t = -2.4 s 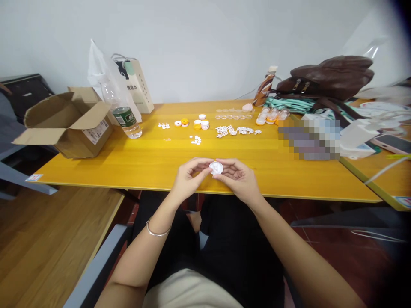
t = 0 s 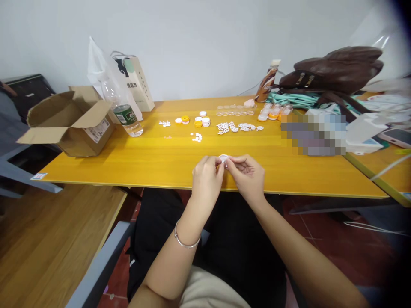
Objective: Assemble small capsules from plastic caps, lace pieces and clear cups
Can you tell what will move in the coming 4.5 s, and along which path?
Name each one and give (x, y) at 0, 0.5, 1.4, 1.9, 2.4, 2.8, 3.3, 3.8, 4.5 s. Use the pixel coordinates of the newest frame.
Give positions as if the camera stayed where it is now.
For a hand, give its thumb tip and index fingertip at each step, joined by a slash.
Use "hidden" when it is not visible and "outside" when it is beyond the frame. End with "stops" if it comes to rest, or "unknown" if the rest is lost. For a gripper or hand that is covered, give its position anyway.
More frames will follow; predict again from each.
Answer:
orange round plastic cap: (198, 123) (198, 123) (198, 123) (198, 123) (198, 123) (198, 123) (200, 123) (205, 155) (210, 160)
left hand: (223, 163)/(222, 165) (221, 163)/(223, 163) (221, 162)/(220, 164) (221, 162)/(216, 159) (221, 166)/(213, 154) (199, 129)/(198, 128) (198, 125)/(199, 125) (200, 153)/(202, 142) (208, 163)/(206, 149)
right hand: (226, 161)/(229, 162) (228, 159)/(231, 160) (227, 159)/(230, 161) (226, 161)/(229, 160) (225, 161)/(223, 156) (225, 161)/(223, 154) (221, 167)/(221, 153) (219, 168)/(221, 157) (216, 171)/(221, 159)

